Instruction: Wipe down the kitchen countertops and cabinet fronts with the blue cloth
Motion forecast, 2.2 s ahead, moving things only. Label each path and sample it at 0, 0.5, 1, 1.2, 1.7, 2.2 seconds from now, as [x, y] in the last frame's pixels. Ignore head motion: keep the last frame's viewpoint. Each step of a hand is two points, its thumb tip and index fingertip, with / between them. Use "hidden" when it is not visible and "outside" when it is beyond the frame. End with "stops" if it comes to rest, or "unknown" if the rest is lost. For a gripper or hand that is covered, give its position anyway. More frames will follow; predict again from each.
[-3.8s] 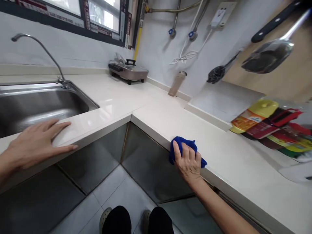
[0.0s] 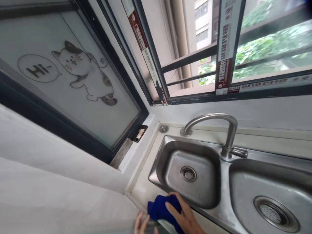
blue cloth: [163, 209] [156, 204] [137, 190] [144, 196] [187, 228] outside
right hand: [167, 204]/[165, 200] [156, 209]/[150, 196] [136, 192]/[136, 185] [144, 200]/[142, 192] outside/[183, 223] outside

